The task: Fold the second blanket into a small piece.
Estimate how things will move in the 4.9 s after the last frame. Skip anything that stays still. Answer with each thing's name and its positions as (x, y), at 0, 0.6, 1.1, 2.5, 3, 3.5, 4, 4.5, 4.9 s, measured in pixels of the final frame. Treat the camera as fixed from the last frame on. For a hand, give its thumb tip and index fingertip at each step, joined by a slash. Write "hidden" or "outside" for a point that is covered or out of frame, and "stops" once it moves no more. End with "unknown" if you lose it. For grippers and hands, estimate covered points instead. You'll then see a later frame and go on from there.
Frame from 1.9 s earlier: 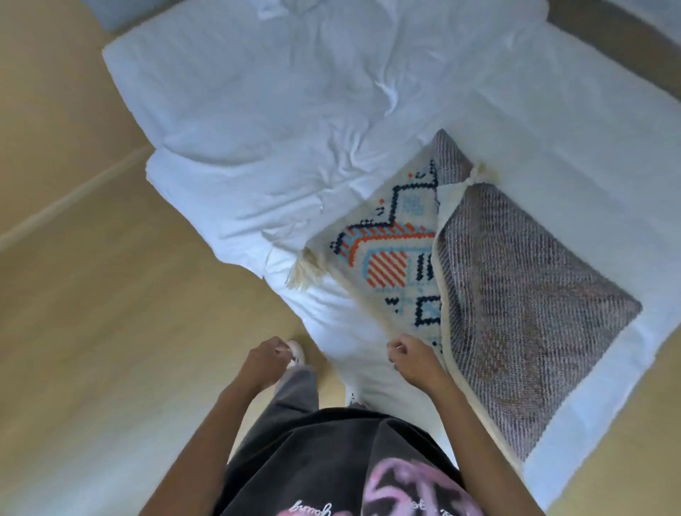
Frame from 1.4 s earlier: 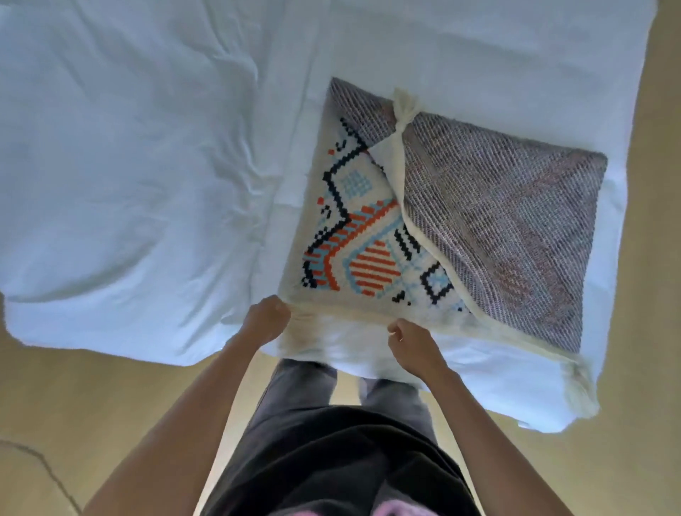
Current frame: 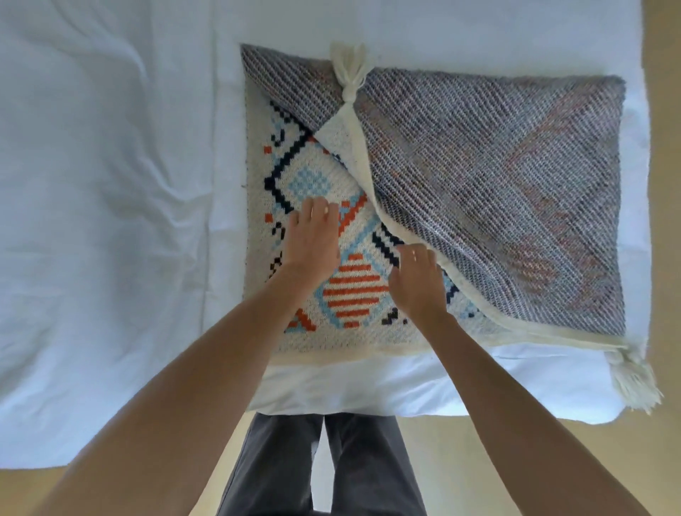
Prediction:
patterned knit blanket with cream tassels: (436, 207) (437, 206) (440, 205) (426, 206) (427, 201) (425, 211) (423, 213) (419, 214) (425, 218)
left hand: (332, 238)/(330, 202) (306, 179)/(303, 158) (251, 332)/(248, 320) (362, 352)/(371, 333) (411, 360)/(415, 341) (487, 333)/(495, 319) (501, 332)/(513, 317) (535, 327)/(529, 312) (593, 272)/(569, 269)
right hand: (400, 268)/(402, 246) (422, 236)/(416, 226) (386, 334)/(382, 321) (498, 355)/(486, 335) (560, 356)/(550, 328) (594, 354)/(584, 341) (622, 358)/(611, 343) (619, 330)/(622, 314) (599, 322)/(604, 312)

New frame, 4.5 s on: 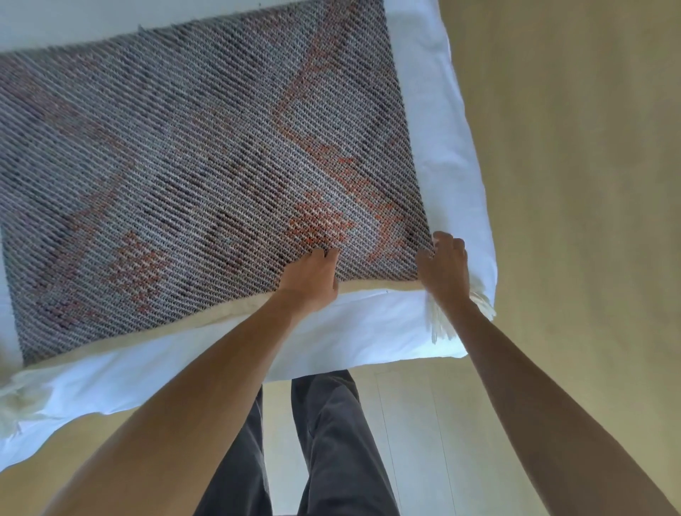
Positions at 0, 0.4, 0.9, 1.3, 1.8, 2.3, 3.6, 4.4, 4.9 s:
patterned knit blanket with cream tassels: (213, 176) (200, 175) (154, 179) (100, 184) (66, 197) (61, 193) (54, 195) (87, 191) (53, 185)
left hand: (332, 269)/(331, 255) (356, 197)/(346, 200) (240, 116)/(238, 110) (77, 156)/(77, 151) outside/(0, 196) outside (4, 312)/(10, 311) (37, 167)/(40, 174) outside
right hand: (426, 255)/(434, 238) (384, 250)/(390, 238) (241, 282)/(243, 267) (99, 318)/(97, 303) (8, 344)/(12, 327) outside/(3, 321) outside (81, 126)/(75, 105) outside

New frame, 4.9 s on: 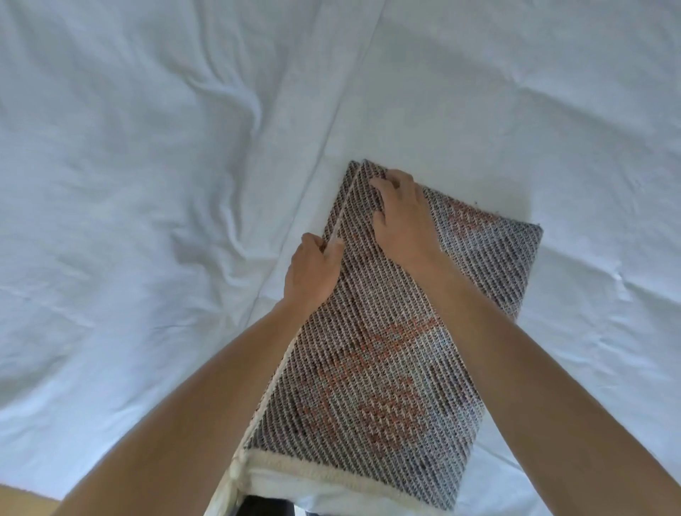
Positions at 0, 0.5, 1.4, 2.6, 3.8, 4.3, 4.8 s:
patterned knit blanket with cream tassels: (392, 330) (385, 327) (397, 330) (379, 414) (375, 420) stops
left hand: (338, 238)/(326, 247) (329, 227)/(320, 232) (399, 211)/(409, 175) (288, 452)/(304, 439) (363, 381)/(345, 334) (344, 386)/(324, 341) (361, 431)/(350, 383)
right hand: (382, 210)/(377, 177) (446, 255)/(456, 234) (477, 245)/(486, 213) (439, 507)/(445, 477) (423, 400)/(454, 371) (431, 408)/(468, 383) (394, 431)/(422, 397)

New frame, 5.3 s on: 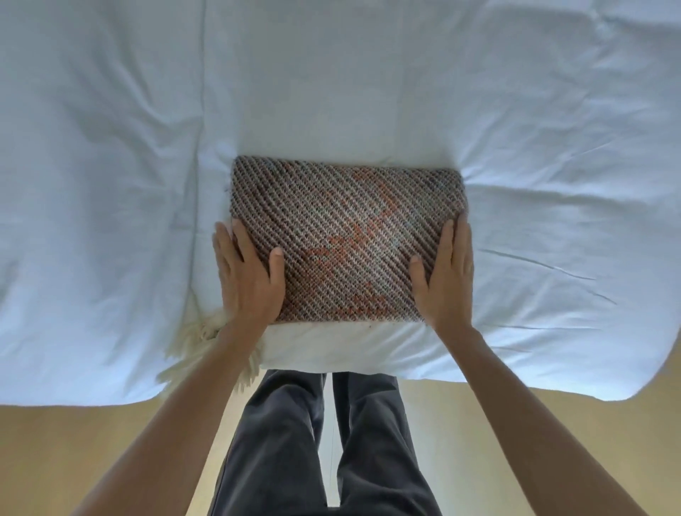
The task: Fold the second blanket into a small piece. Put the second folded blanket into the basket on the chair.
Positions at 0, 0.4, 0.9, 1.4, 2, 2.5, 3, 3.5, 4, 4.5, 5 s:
patterned knit blanket with cream tassels: (349, 241) (348, 245) (326, 259) (190, 332) outside outside outside outside outside outside outside
left hand: (278, 248)/(237, 220) (277, 244)/(253, 244) (236, 253)/(228, 240) (26, 389)/(40, 350) outside outside outside outside outside outside outside
right hand: (414, 253)/(448, 218) (418, 251)/(454, 243) (417, 251)/(437, 240) (302, 259)/(342, 213) outside outside outside outside outside outside outside

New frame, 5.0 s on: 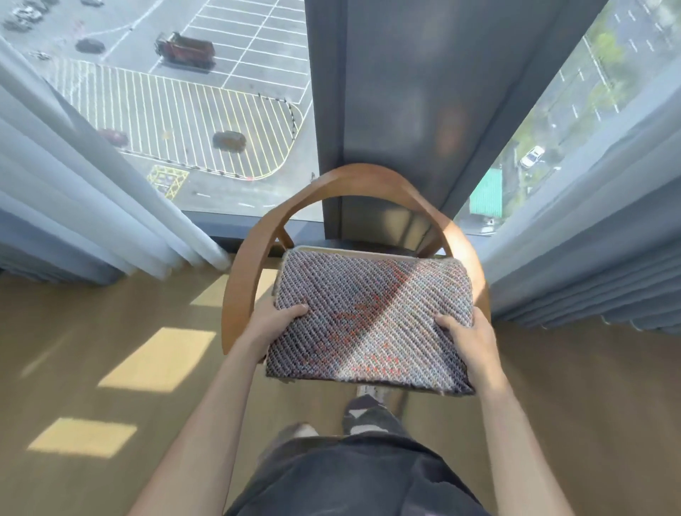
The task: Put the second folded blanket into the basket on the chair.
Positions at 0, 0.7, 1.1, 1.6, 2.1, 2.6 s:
patterned knit blanket with cream tassels: (370, 320) (399, 256) (353, 290) (356, 278) (349, 299) (351, 298)
left hand: (310, 304)/(294, 295) (345, 244)/(335, 245) (305, 288)/(297, 283) (321, 266)/(314, 243) (333, 286)/(328, 266) (324, 296)/(314, 274)
right hand: (434, 315)/(445, 307) (447, 257)/(460, 247) (395, 298)/(406, 294) (393, 265)/(403, 254) (374, 289)/(383, 273) (379, 301)/(393, 282)

